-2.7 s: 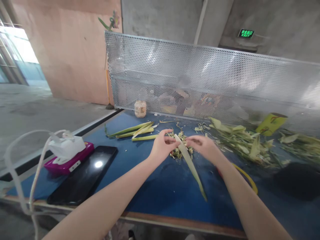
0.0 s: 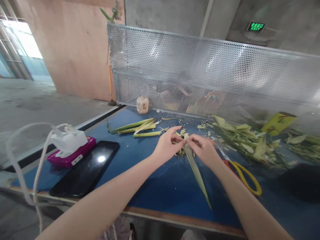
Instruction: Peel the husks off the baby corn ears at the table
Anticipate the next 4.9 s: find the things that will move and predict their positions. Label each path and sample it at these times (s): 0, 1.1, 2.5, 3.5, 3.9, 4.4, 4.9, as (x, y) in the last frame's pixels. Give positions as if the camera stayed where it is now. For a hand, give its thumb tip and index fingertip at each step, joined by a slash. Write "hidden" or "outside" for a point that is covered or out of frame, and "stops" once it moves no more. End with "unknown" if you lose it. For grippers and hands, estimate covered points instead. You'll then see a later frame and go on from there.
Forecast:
thin baby corn ear with pale green husk: (195, 168) (190, 163) (189, 148) (187, 144) (186, 141) (188, 142) (186, 140)
left hand: (185, 143)/(182, 128) (182, 136)/(176, 126) (186, 144)/(177, 125) (185, 142)/(176, 126) (186, 142)/(174, 125) (186, 141)/(176, 123) (184, 140)/(173, 124)
right hand: (187, 140)/(189, 147) (184, 147)/(184, 147) (187, 140)/(188, 146) stops

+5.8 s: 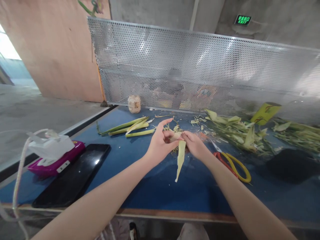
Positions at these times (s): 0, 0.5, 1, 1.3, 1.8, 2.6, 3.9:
thin baby corn ear with pale green husk: (180, 142) (175, 137) (173, 138) (175, 139) (178, 143) (177, 135) (180, 139)
left hand: (182, 142)/(173, 121) (174, 133)/(164, 120) (176, 137)/(166, 121) (178, 138)/(170, 121) (186, 144)/(177, 121) (182, 135)/(180, 123) (185, 141)/(186, 128)
right hand: (181, 134)/(184, 141) (179, 135)/(182, 144) (178, 138)/(180, 144) (180, 135)/(182, 141) (184, 133)/(187, 139) (188, 143)/(189, 149) (192, 147)/(188, 156)

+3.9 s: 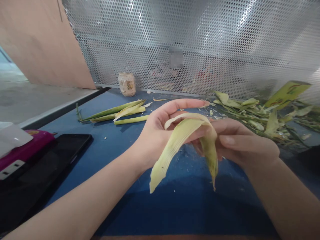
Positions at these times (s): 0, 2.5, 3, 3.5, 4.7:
thin baby corn ear with pale green husk: (195, 125) (192, 122) (190, 123) (187, 125) (198, 134)
right hand: (224, 140)/(212, 156) (195, 129)/(204, 134) (195, 131)/(201, 137) (193, 132)/(200, 138) (204, 147)/(202, 156)

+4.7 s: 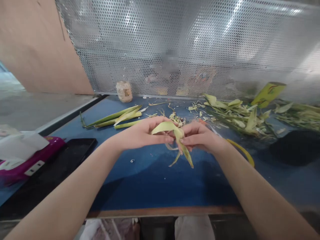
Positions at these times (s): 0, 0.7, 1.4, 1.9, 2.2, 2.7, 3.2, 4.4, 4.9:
thin baby corn ear with pale green husk: (177, 133) (176, 131) (169, 125) (171, 132) (173, 130) (170, 133) (172, 136) (177, 151) (183, 151)
left hand: (170, 140)/(176, 128) (169, 134)/(175, 127) (160, 122)/(160, 115) (164, 127)/(163, 121) (160, 121)/(161, 116) (153, 112)/(153, 110) (161, 123)/(161, 116) (170, 140)/(174, 128) (175, 151)/(183, 131)
right hand: (180, 142)/(180, 149) (179, 142)/(180, 147) (177, 131)/(172, 129) (170, 134)/(172, 139) (171, 134)/(176, 139) (170, 139)/(166, 143) (173, 139)/(165, 135) (174, 163)/(173, 166) (178, 161)/(178, 166)

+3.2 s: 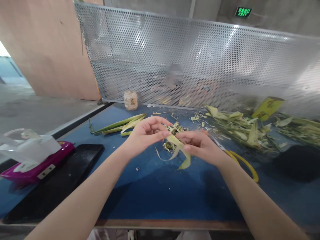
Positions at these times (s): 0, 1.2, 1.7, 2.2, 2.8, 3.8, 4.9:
thin baby corn ear with pale green husk: (179, 145) (190, 163) (197, 164) (197, 164) (180, 152) (185, 158) (185, 158)
long baby corn ear with yellow-green husk: (132, 123) (132, 123) (132, 123) (132, 123) (132, 123) (165, 116) (188, 124)
left hand: (170, 133)/(170, 126) (180, 150)/(183, 139) (184, 160)/(191, 142) (184, 157)/(192, 142) (169, 137)/(170, 133) (147, 120)/(150, 118) (175, 131)/(164, 117)
right hand: (181, 148)/(172, 144) (183, 172)/(182, 174) (187, 170)/(187, 175) (186, 168)/(185, 173) (177, 151)/(180, 158) (184, 128)/(179, 135) (188, 131)/(185, 133)

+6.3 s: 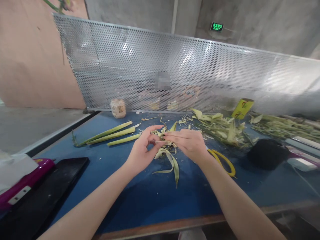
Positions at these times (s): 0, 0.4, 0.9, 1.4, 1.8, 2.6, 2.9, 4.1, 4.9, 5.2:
long baby corn ear with yellow-green husk: (166, 136) (165, 133) (152, 123) (142, 127) (134, 117) (159, 123) (163, 132) (188, 138) (191, 140) (193, 141)
long green husk leaf: hidden hidden (203, 112) (262, 103) hidden hidden hidden hidden hidden hidden
left hand: (163, 143)/(162, 128) (161, 139)/(159, 124) (135, 126)/(131, 119) (131, 128)/(128, 123) (120, 123)/(114, 120) (125, 123)/(116, 119) (134, 131)/(121, 127) (142, 138)/(130, 129) stops
right hand: (173, 140)/(164, 141) (177, 139)/(167, 140) (228, 115)/(220, 116) (283, 97)/(280, 82) (183, 115)/(178, 109) (149, 146)/(144, 148) (142, 166)/(135, 164) (163, 149)/(167, 155) (163, 148)/(166, 153) (161, 148)/(164, 152)

